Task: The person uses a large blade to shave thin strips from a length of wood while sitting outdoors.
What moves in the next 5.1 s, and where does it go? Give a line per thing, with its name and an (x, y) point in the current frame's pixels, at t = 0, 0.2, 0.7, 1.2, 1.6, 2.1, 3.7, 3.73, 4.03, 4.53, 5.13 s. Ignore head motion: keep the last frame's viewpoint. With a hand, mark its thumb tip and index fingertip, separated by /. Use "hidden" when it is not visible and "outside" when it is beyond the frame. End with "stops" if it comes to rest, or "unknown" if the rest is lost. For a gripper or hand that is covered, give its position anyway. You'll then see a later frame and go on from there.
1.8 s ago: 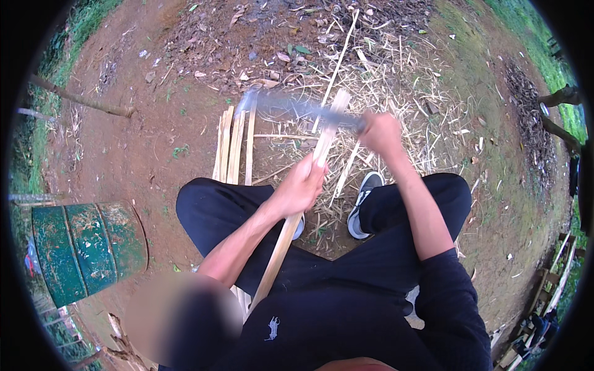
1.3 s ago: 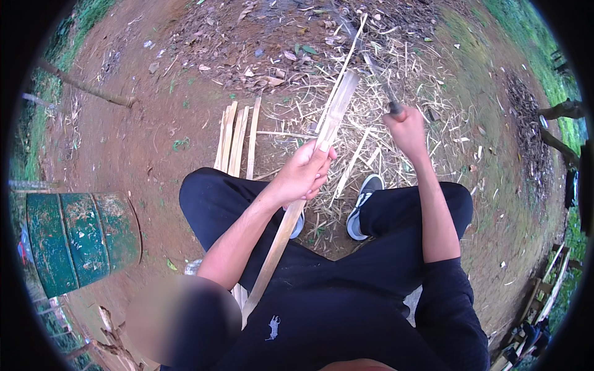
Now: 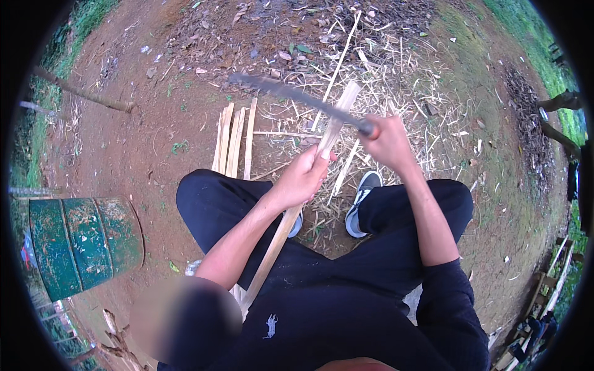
machete with wooden handle: (306, 99) (294, 130) (424, 94) (294, 128) (429, 83) (302, 116) (312, 116) (309, 118) (309, 130) (310, 127) (339, 87)
long flat bamboo strip: (300, 198) (300, 200) (284, 196) (296, 187) (300, 197) (303, 193) (309, 186) (310, 186) (312, 192) (309, 194) (304, 190)
left hand: (327, 153)/(333, 163) (328, 156)/(325, 162) (311, 144)/(309, 149) (309, 136)/(322, 159) (316, 144)/(324, 168) (321, 141)/(329, 165) (326, 142)/(333, 149) (327, 143)/(334, 150) (330, 151)/(338, 160) (332, 150)/(336, 161) (312, 137)/(336, 154)
right hand: (364, 131)/(367, 132) (356, 143)/(360, 140) (415, 119)/(414, 125) (358, 135)/(363, 132) (420, 104)/(419, 110) (369, 130)/(375, 131) (376, 133)/(381, 134) (375, 134)/(380, 135) (373, 132)/(378, 132) (375, 122)/(375, 121) (375, 125)/(379, 129)

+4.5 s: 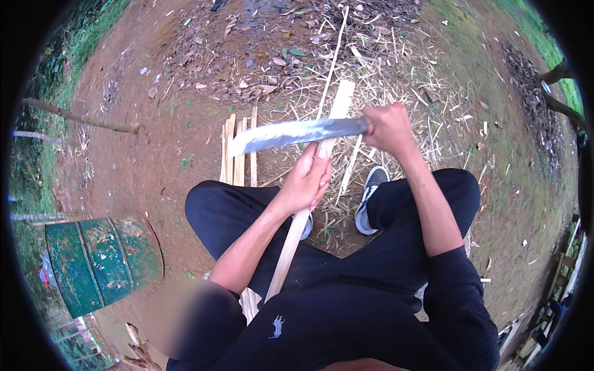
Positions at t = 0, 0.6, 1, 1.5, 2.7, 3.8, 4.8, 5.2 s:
machete with wooden handle: (306, 131) (328, 88) (290, 150) (372, 61) (288, 149) (302, 136) (319, 130) (392, 70)
left hand: (326, 151)/(332, 161) (306, 140)/(332, 154) (307, 143)/(320, 160) (318, 147)/(328, 166) (322, 146)/(326, 174) (330, 160)/(330, 168) (324, 161)/(326, 162) (324, 152)/(331, 155)
right hand: (370, 117)/(371, 117) (370, 121)/(374, 124) (357, 147)/(362, 144) (401, 104)/(402, 108) (354, 149)/(357, 146) (359, 136)/(364, 135) (364, 131)/(365, 130) (390, 115)/(390, 122)

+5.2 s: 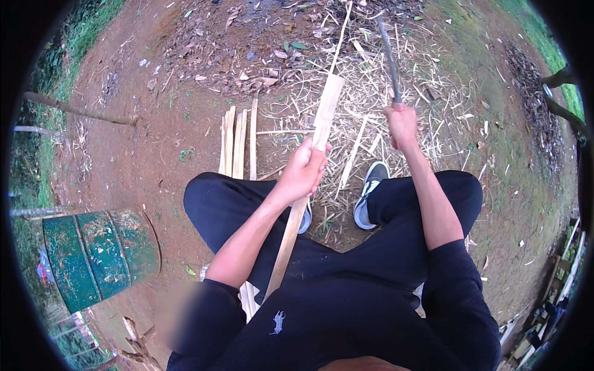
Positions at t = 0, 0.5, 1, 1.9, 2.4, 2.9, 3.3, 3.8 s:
machete with wooden handle: (392, 65) (300, 115) (304, 125) (309, 117) (410, 67) (293, 132) (335, 107) (339, 99)
right hand: (388, 110)/(389, 117) (361, 132)/(364, 127) (366, 132)/(366, 127) (364, 122)/(366, 120) (419, 104)/(418, 111) (355, 127)/(361, 124) (379, 110)/(385, 112) (384, 106)/(390, 112)

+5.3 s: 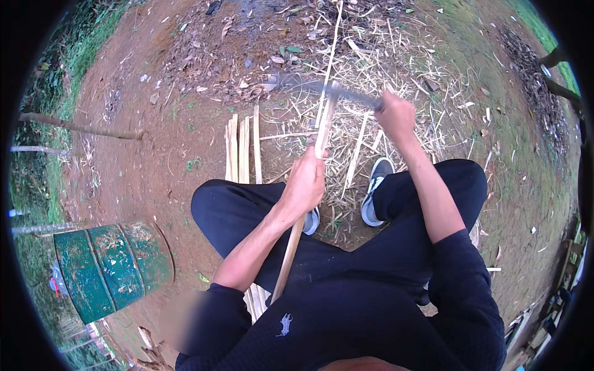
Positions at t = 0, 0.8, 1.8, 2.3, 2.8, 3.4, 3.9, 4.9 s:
machete with wooden handle: (332, 90) (299, 125) (345, 88) (415, 53) (301, 117) (307, 135) (337, 96) (376, 57)
left hand: (322, 155)/(326, 157) (319, 143)/(327, 153) (308, 136)/(318, 151) (327, 154)/(334, 169) (321, 143)/(336, 142) (324, 147)/(329, 146) (325, 144)/(330, 144) (316, 142)/(330, 144)
right hand: (378, 100)/(382, 102) (361, 119)/(366, 119) (394, 89)/(399, 100) (424, 93)/(425, 98) (362, 118)/(368, 119) (367, 114)/(370, 117) (383, 94)/(390, 103) (394, 96)/(396, 103)

